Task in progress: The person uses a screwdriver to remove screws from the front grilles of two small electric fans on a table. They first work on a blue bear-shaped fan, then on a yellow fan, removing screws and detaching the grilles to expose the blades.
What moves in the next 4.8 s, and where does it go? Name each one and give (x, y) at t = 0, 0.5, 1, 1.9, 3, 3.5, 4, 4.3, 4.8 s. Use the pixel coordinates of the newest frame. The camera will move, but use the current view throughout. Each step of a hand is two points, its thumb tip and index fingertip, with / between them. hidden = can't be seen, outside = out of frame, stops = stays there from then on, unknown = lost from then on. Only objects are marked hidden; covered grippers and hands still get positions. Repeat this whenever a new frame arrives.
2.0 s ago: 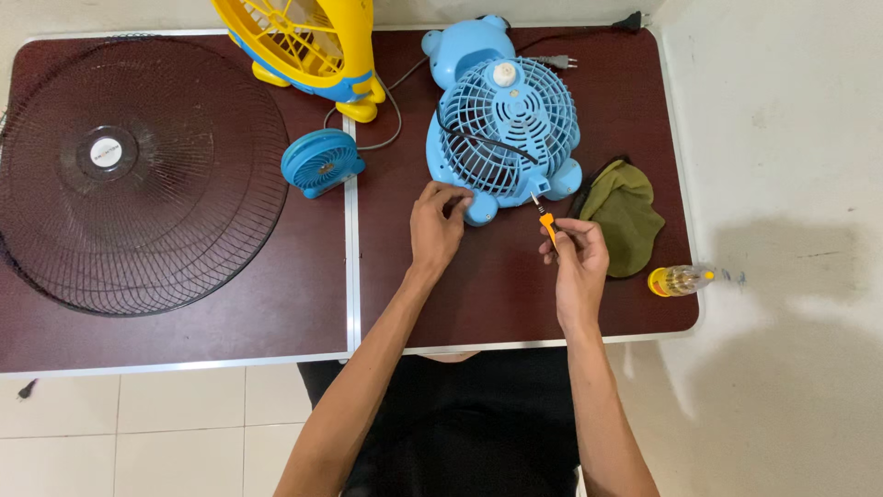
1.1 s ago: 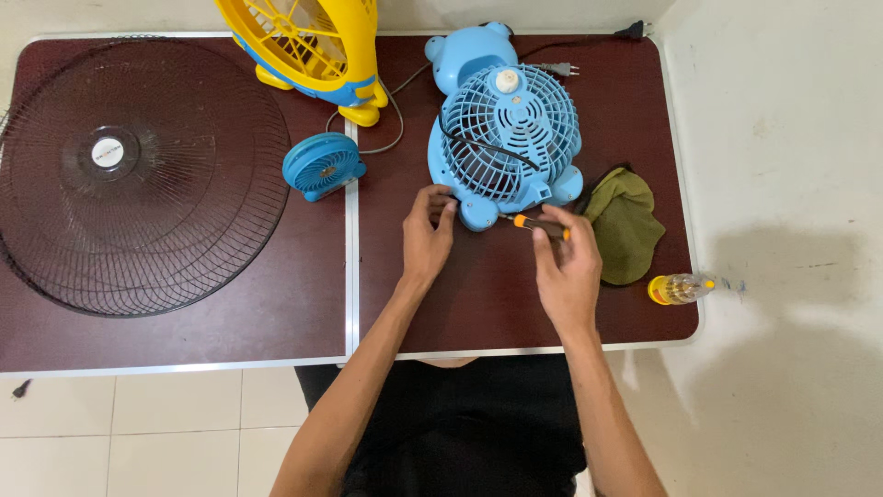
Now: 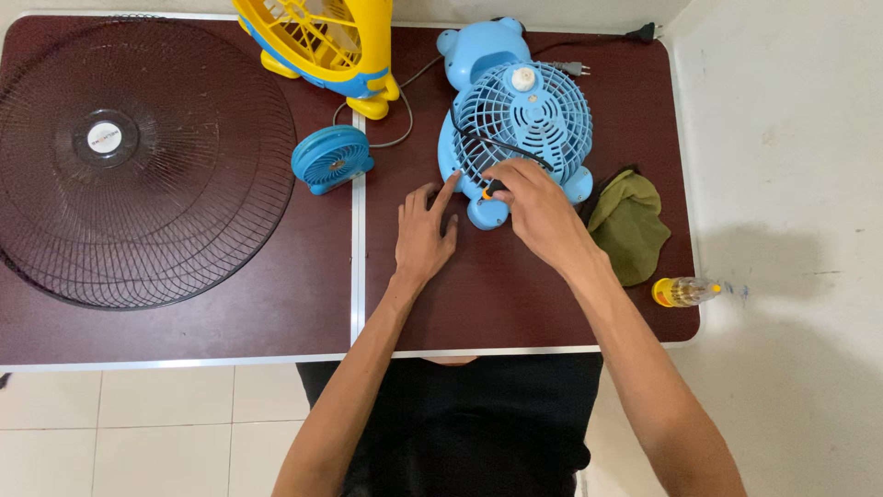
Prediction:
right hand: (497, 193)/(485, 174) (502, 195)/(489, 172) (483, 203)/(485, 175) (479, 191)/(500, 171) (500, 198)/(494, 182) (499, 198)/(494, 177) (493, 195)/(497, 183) (481, 194)/(502, 188) (497, 195)/(484, 186)

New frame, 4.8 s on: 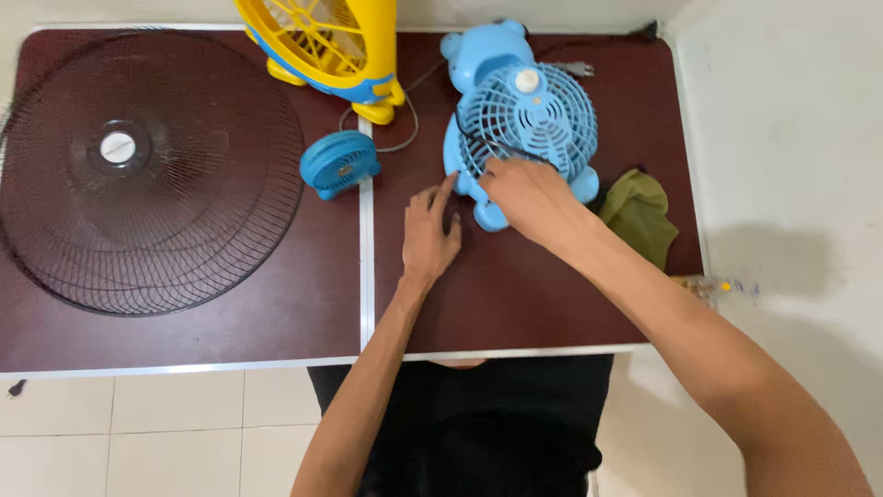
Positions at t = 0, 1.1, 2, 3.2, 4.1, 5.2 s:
orange and black screwdriver: (491, 185) (489, 187) (480, 186) (480, 184) (596, 204) (618, 182)
left hand: (456, 219)/(454, 172) (453, 225)/(455, 171) (450, 226)/(454, 173) (452, 223)/(454, 170) (469, 143)/(467, 107) (487, 157)/(473, 127)
right hand: (505, 197)/(491, 188) (500, 198)/(498, 187) (490, 198)/(485, 179) (494, 198)/(492, 192) (599, 204)/(598, 201) (587, 191)/(611, 183)

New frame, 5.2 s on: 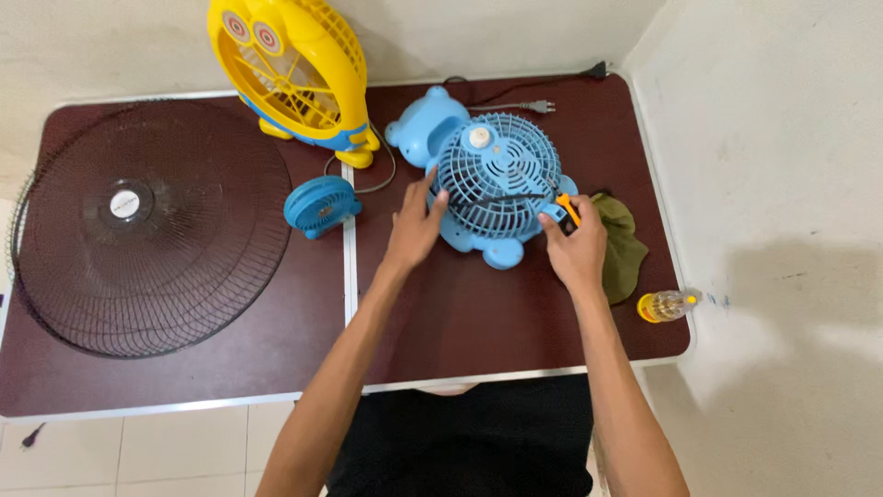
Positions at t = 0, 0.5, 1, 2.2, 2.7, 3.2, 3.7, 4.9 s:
light blue bear-shaped fan: (491, 173) (503, 186) (503, 186) (511, 189) (513, 190) (511, 186) (508, 185) (485, 195)
orange and black screwdriver: (567, 206) (602, 207) (588, 218) (561, 202) (548, 214) (540, 206) (539, 207) (503, 250)
left hand: (445, 193)/(433, 168) (454, 226)/(454, 208) (439, 212)/(441, 197) (397, 196)/(404, 173) (402, 179)/(399, 170) (415, 155)/(403, 132) (420, 166)/(420, 152) (379, 245)/(382, 229)
right hand: (540, 216)/(562, 206) (572, 217)/(592, 206) (553, 226)/(588, 204) (525, 228)/(554, 185) (529, 235)/(542, 197) (497, 229)/(537, 197) (499, 230)/(538, 197) (482, 242)/(491, 241)

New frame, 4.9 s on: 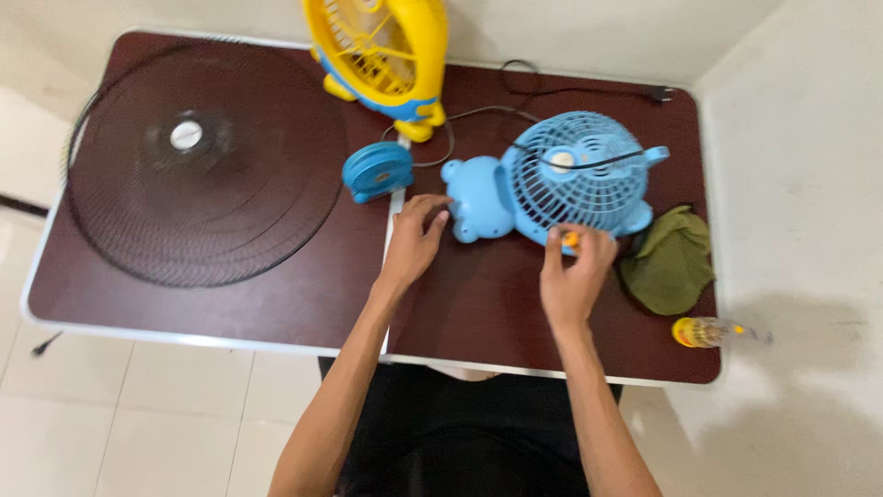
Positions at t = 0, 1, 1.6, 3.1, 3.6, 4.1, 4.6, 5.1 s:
orange and black screwdriver: (570, 240) (401, 267) (407, 271) (563, 253) (591, 255) (570, 232) (551, 225) (550, 221)
left hand: (447, 216)/(451, 201) (356, 265)/(359, 254) (358, 264)/(358, 245) (510, 245)/(524, 221) stops
right hand: (550, 230)/(559, 230) (390, 273)/(394, 263) (394, 275)/(400, 268) (553, 249)/(554, 232) (583, 262)/(597, 247) (562, 240)/(573, 222) (546, 229)/(544, 204) (543, 223)/(552, 215)

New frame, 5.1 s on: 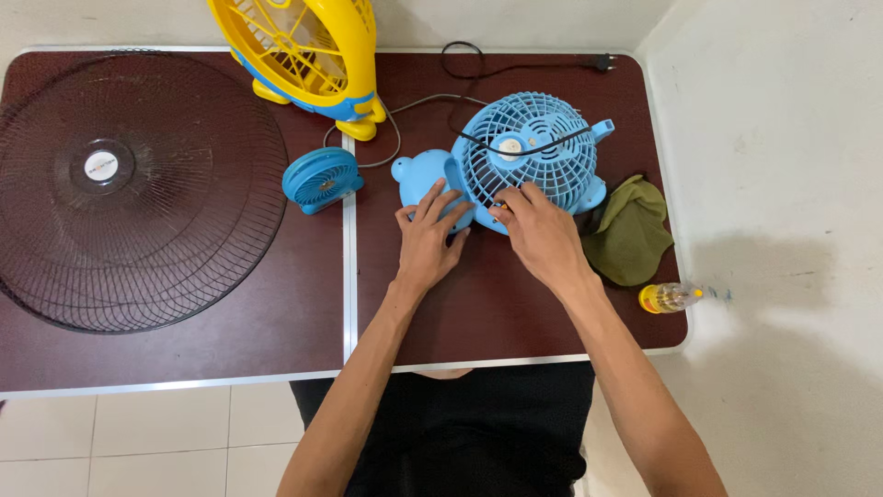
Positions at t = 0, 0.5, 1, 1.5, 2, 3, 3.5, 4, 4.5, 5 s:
right hand: (493, 211)/(502, 201) (495, 209)/(499, 198) (502, 215)/(504, 189) (496, 218)/(507, 201) (493, 220)/(516, 210) (498, 215)/(512, 203) (499, 215)/(510, 200) (494, 213)/(511, 197) (500, 212)/(521, 194) (513, 216)/(516, 207)

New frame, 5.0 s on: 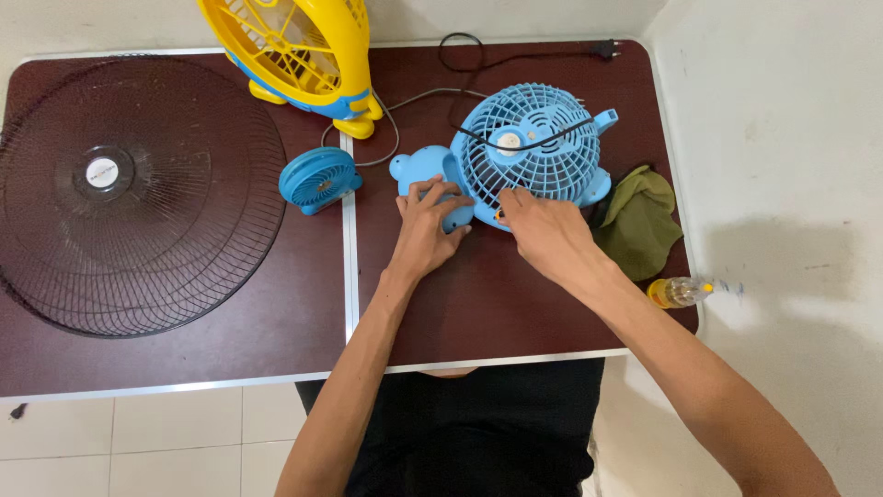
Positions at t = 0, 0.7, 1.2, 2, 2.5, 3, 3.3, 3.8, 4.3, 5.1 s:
left hand: (466, 235)/(474, 205) (463, 237)/(471, 208) (461, 242)/(470, 204) (438, 224)/(468, 197) (438, 223)/(467, 200) (438, 228)/(467, 199) stops
right hand: (513, 217)/(516, 207) (495, 214)/(508, 198) (503, 213)/(518, 200) (503, 214)/(507, 196) (501, 204)/(518, 196) (518, 214)/(503, 194) (501, 209)/(522, 201) (506, 213)/(512, 192) (490, 202)/(507, 196) (482, 207)/(506, 193)

